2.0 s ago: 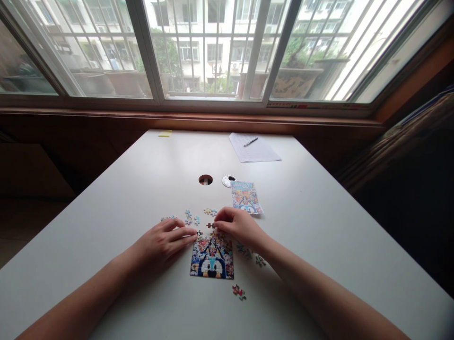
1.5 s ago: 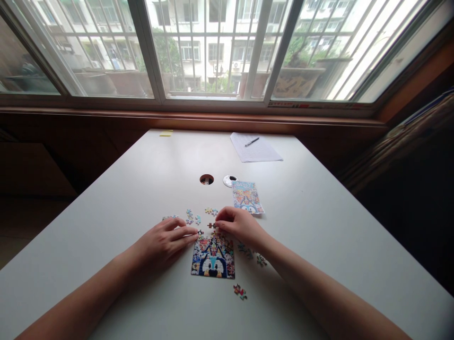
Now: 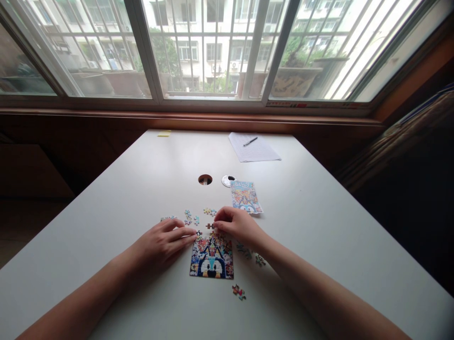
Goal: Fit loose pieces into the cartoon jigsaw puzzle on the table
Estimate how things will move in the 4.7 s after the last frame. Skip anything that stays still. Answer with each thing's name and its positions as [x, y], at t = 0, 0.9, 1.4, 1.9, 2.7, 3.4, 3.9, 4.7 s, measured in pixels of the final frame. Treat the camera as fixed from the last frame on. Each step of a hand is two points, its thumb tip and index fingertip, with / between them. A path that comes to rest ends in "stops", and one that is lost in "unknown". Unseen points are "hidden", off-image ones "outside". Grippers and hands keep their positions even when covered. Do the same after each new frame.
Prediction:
reddish jigsaw piece: [210, 226] [210, 226] [211, 226] [210, 226] [210, 227] [210, 226] [211, 226] [200, 236]
right hand: [217, 224]/[215, 224] [218, 224]/[216, 224] [218, 225]/[215, 224] [218, 225]/[215, 224] [218, 225]/[215, 224] [218, 225]/[215, 224] [218, 224]/[215, 223] [203, 237]/[204, 235]

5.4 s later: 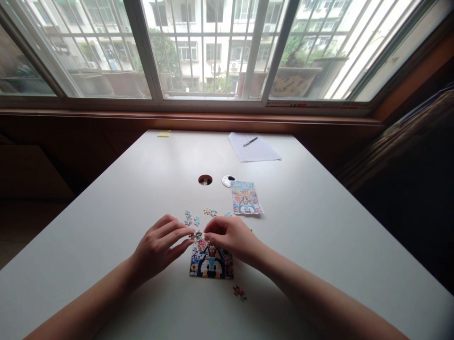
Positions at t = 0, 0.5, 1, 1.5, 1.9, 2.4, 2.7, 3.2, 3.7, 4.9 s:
dark multicolored jigsaw piece: [197, 233] [197, 233] [197, 233] [197, 233] [202, 229] [213, 229] [212, 228] [211, 225] [212, 229] [222, 240]
left hand: [189, 240]/[195, 234] [187, 237]/[193, 231] [186, 236]/[192, 231] [186, 235]/[191, 230] [195, 232]/[201, 227] [205, 235]/[210, 228] [205, 232]/[210, 225] [203, 230]/[208, 223] [205, 234]/[209, 226] [210, 253]/[221, 245]
right hand: [208, 238]/[205, 238] [208, 237]/[205, 238] [226, 211]/[225, 213] [247, 219]/[246, 222] [247, 225]/[245, 228] [236, 231]/[234, 235] [241, 230]/[238, 233] [241, 230]/[238, 234] [238, 231]/[237, 234] [237, 244]/[228, 239]

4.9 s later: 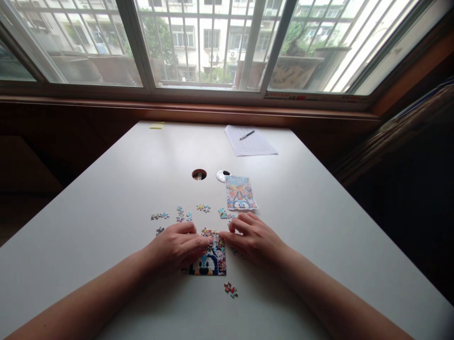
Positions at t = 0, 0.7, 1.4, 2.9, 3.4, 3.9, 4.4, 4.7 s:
left hand: [202, 250]/[213, 242] [205, 249]/[214, 244] [205, 249]/[214, 243] [205, 250]/[213, 243] [205, 250]/[211, 244] [205, 250]/[212, 243] [200, 240]/[206, 232] [205, 241]/[211, 233]
right hand: [230, 240]/[221, 235] [230, 240]/[218, 234] [231, 240]/[221, 235] [231, 240]/[216, 233] [232, 244]/[216, 238] [231, 246]/[216, 241] [236, 230]/[228, 226] [224, 237]/[218, 229]

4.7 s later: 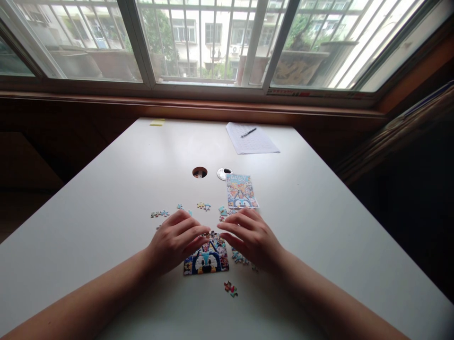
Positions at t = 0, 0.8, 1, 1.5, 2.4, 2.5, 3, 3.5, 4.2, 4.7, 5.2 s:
dark multicolored jigsaw piece: [214, 233] [219, 224] [219, 224] [218, 225] [216, 231] stops
left hand: [205, 239]/[211, 231] [200, 231]/[206, 225] [195, 227]/[202, 224] [193, 233]/[204, 230] [199, 239]/[211, 234] [199, 240]/[212, 233] stops
right hand: [224, 236]/[219, 228] [227, 226]/[224, 226] [229, 226]/[225, 226] [227, 227]/[225, 226] [224, 231]/[223, 232] [225, 231]/[223, 233] [225, 234]/[223, 234] stops

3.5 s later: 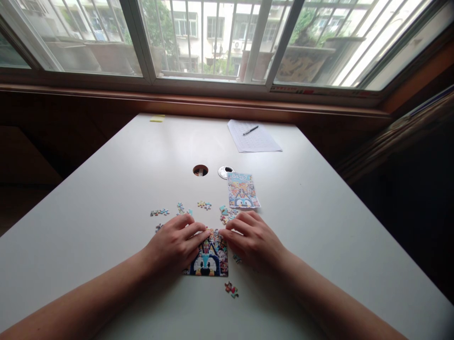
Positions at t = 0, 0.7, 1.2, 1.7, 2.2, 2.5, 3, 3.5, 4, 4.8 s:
left hand: [200, 241]/[214, 232] [200, 241]/[214, 232] [200, 241]/[213, 233] [200, 242]/[213, 234] [199, 244]/[213, 236] [198, 240]/[211, 235] [198, 242]/[206, 241] [197, 242]/[203, 244] stops

